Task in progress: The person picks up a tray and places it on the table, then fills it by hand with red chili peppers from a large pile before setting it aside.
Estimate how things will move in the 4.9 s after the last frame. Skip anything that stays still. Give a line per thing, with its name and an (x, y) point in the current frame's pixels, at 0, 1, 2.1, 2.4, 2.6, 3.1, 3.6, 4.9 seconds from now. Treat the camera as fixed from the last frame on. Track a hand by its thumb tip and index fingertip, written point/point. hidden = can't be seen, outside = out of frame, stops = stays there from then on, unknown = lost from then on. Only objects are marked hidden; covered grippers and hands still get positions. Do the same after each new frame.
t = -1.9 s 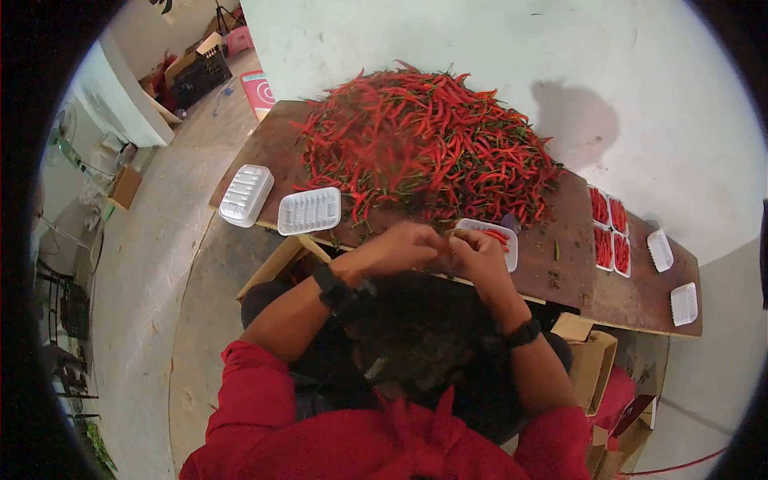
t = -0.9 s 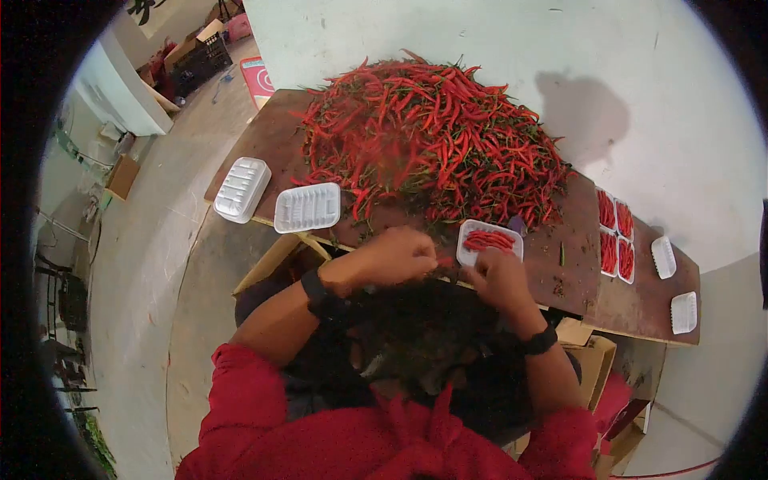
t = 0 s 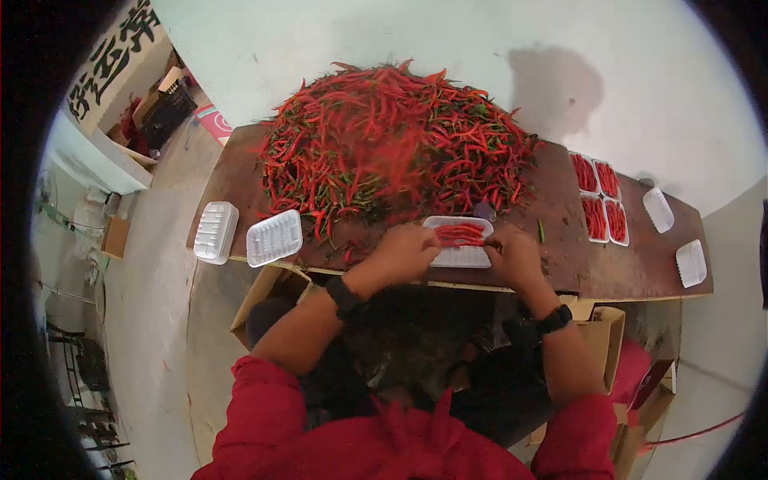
red chili pepper: hidden hidden hidden hidden hidden (395, 253) (416, 268) (431, 272)
left hand: (439, 251)/(432, 249) (435, 319)/(427, 309) (405, 310)/(406, 303) (337, 225)/(329, 224) (335, 234)/(322, 231) (394, 255)/(390, 242) (407, 278)/(405, 268) (421, 289)/(414, 289)
right hand: (489, 247)/(490, 242) (475, 248)/(480, 241) (464, 245)/(470, 234) (456, 255)/(460, 246) (456, 259)/(459, 250) (432, 264)/(435, 250) (428, 269)/(430, 261) (443, 268)/(442, 264)

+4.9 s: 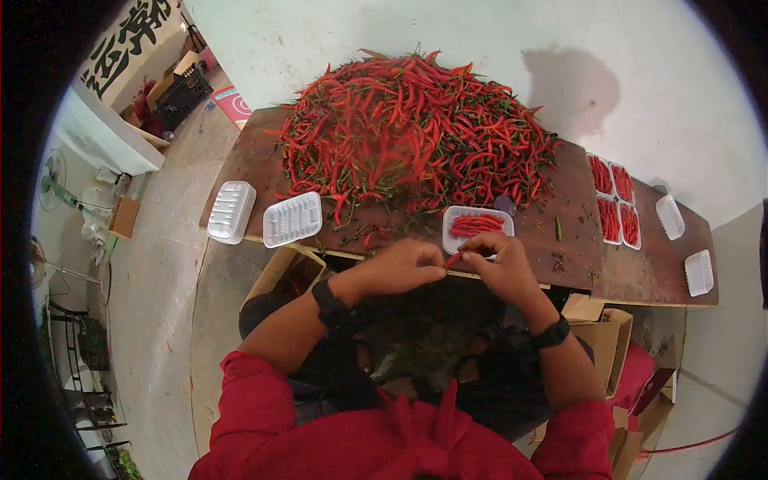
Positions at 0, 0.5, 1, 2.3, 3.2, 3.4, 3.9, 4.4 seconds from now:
red chili pepper: (454, 259) (442, 269) (469, 243) (478, 236) hidden hidden hidden hidden
left hand: (443, 275)/(436, 276) (439, 266)/(429, 269) (448, 257)/(447, 244) (461, 243)/(459, 230) (474, 247)/(475, 236) (472, 245)/(472, 236) (468, 241)/(469, 230) (468, 241)/(473, 225)
right hand: (466, 256)/(465, 252) (457, 277)/(451, 272) (484, 241)/(480, 234) (492, 250)/(490, 245) (493, 254)/(496, 249) (495, 252)/(497, 247) (492, 249)/(495, 244) (492, 247)/(497, 237)

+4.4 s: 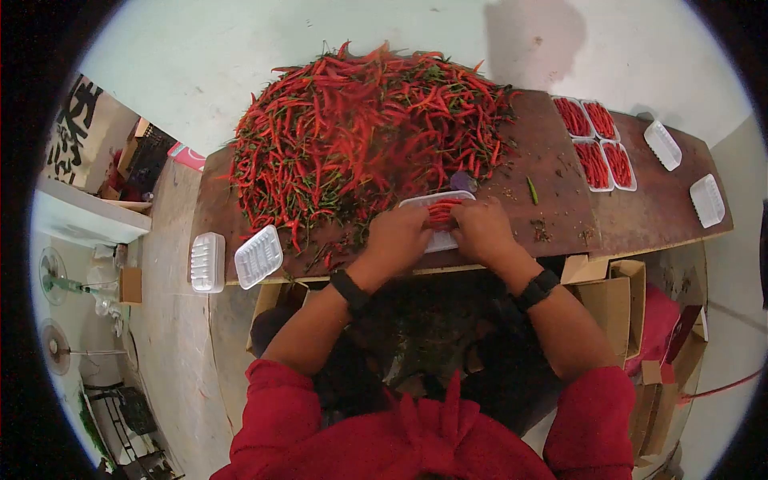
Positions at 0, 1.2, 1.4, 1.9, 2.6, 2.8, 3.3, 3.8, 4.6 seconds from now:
orange-red chili pepper: hidden (357, 200) (354, 238) (377, 303) (381, 295) (373, 282) (338, 279) (244, 307) hidden
left hand: (426, 235)/(428, 216) (342, 200)/(342, 201) (335, 236)/(340, 240) (354, 290)/(357, 278) (361, 293)/(359, 282) (360, 287)/(358, 276) (330, 283)/(333, 274) (360, 324)/(358, 317) (309, 221)/(309, 215)
right hand: (457, 233)/(459, 221) (421, 242)/(426, 231) (402, 242)/(404, 229) (384, 282)/(382, 274) (381, 290)/(381, 277) (379, 283)/(377, 270) (350, 279)/(336, 271) (259, 295)/(252, 280) (400, 255)/(401, 243)

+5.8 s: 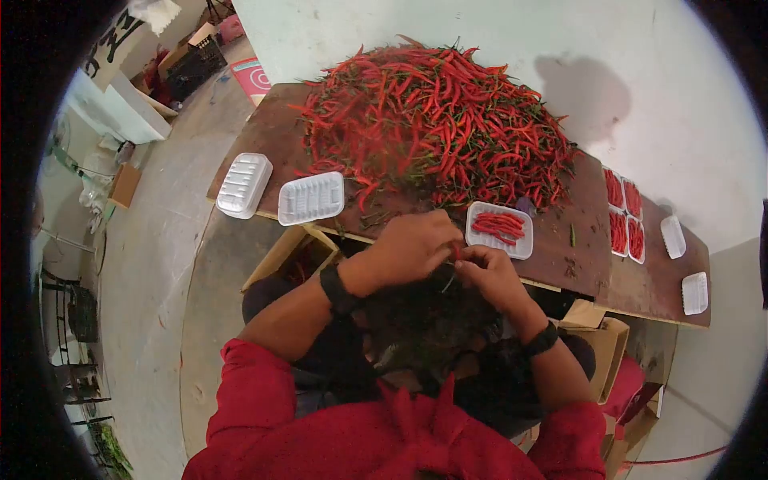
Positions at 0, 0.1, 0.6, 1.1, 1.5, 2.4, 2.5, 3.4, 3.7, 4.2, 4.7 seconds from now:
red chili pepper: (456, 252) (461, 246) (479, 247) (504, 241) (477, 252) (496, 233) (496, 233) hidden hidden hidden hidden
left hand: (447, 255)/(456, 240) (450, 249)/(456, 231) (462, 261)/(459, 255) (466, 291)/(460, 288) (475, 256)/(474, 248) (479, 237)/(481, 227) (480, 237)/(481, 227) (484, 239)/(487, 227) (484, 238)/(483, 228) (439, 191)/(433, 185) (381, 183)/(379, 169)
right hand: (457, 266)/(456, 261) (461, 262)/(459, 259) (477, 254)/(478, 246) (503, 244)/(499, 239) (477, 261)/(476, 253) (513, 253)/(515, 243) (512, 251)/(514, 241) (512, 241)/(515, 235) (513, 242)/(515, 233) (514, 237)/(517, 230) (502, 242)/(507, 235)

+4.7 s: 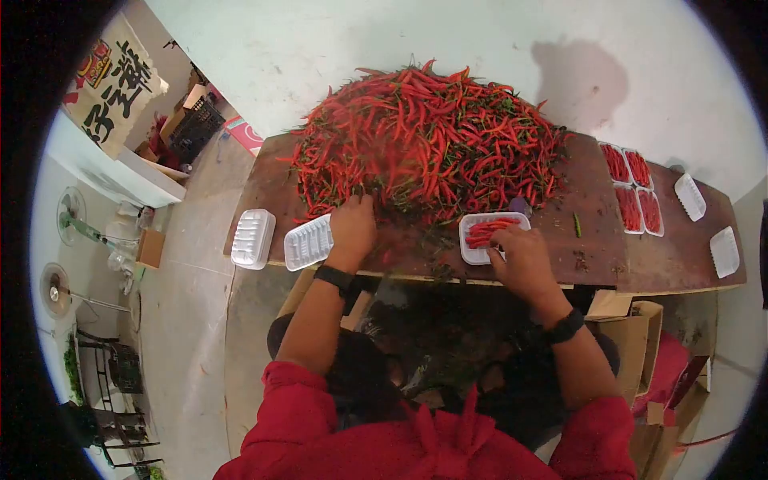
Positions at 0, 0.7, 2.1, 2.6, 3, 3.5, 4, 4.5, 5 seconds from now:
red chili pepper: hidden hidden (470, 264) (472, 263) (471, 265) (476, 263) (502, 245) hidden hidden
left hand: (369, 216)/(365, 204) (392, 218)/(387, 213) (432, 249)/(427, 241) (454, 274)/(456, 264) (456, 273)/(455, 259) (462, 263)/(460, 254) (490, 257)/(488, 245) (469, 263)/(480, 254) (464, 270)/(471, 260)
right hand: (493, 252)/(496, 244) (478, 265)/(481, 255) (470, 271)/(468, 264) (466, 271)/(461, 262) (465, 276)/(466, 267) (505, 281)/(505, 266) (520, 251)/(519, 242) (520, 248)/(520, 240) (514, 263)/(516, 254)

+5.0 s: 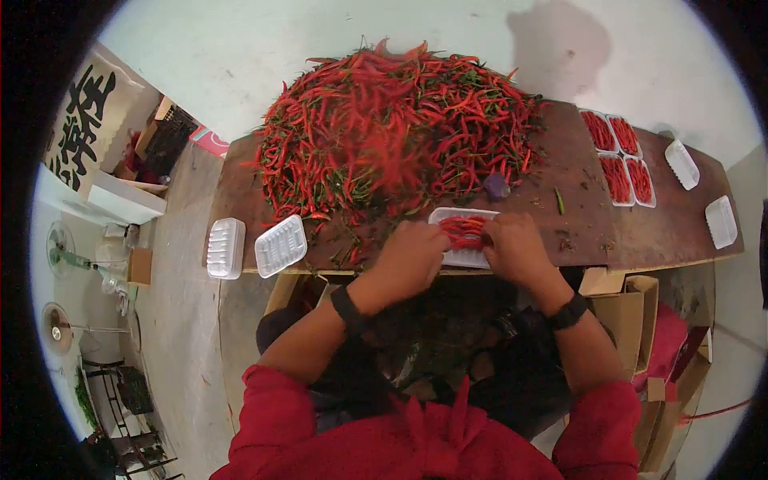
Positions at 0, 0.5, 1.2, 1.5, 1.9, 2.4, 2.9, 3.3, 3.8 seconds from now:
left hand: (435, 262)/(441, 252) (448, 248)/(453, 235) (455, 242)/(459, 225) (453, 241)/(459, 229) (454, 242)/(459, 229) (452, 242)/(461, 227) (453, 236)/(459, 225) (358, 182)/(348, 174) (389, 221)/(380, 217)
right hand: (489, 250)/(491, 240) (493, 253)/(494, 243) (490, 250)/(493, 242) (491, 252)/(495, 244) (489, 252)/(495, 241) (480, 243)/(482, 222) (472, 236)/(468, 220) (473, 238)/(469, 221) (446, 244)/(445, 227)

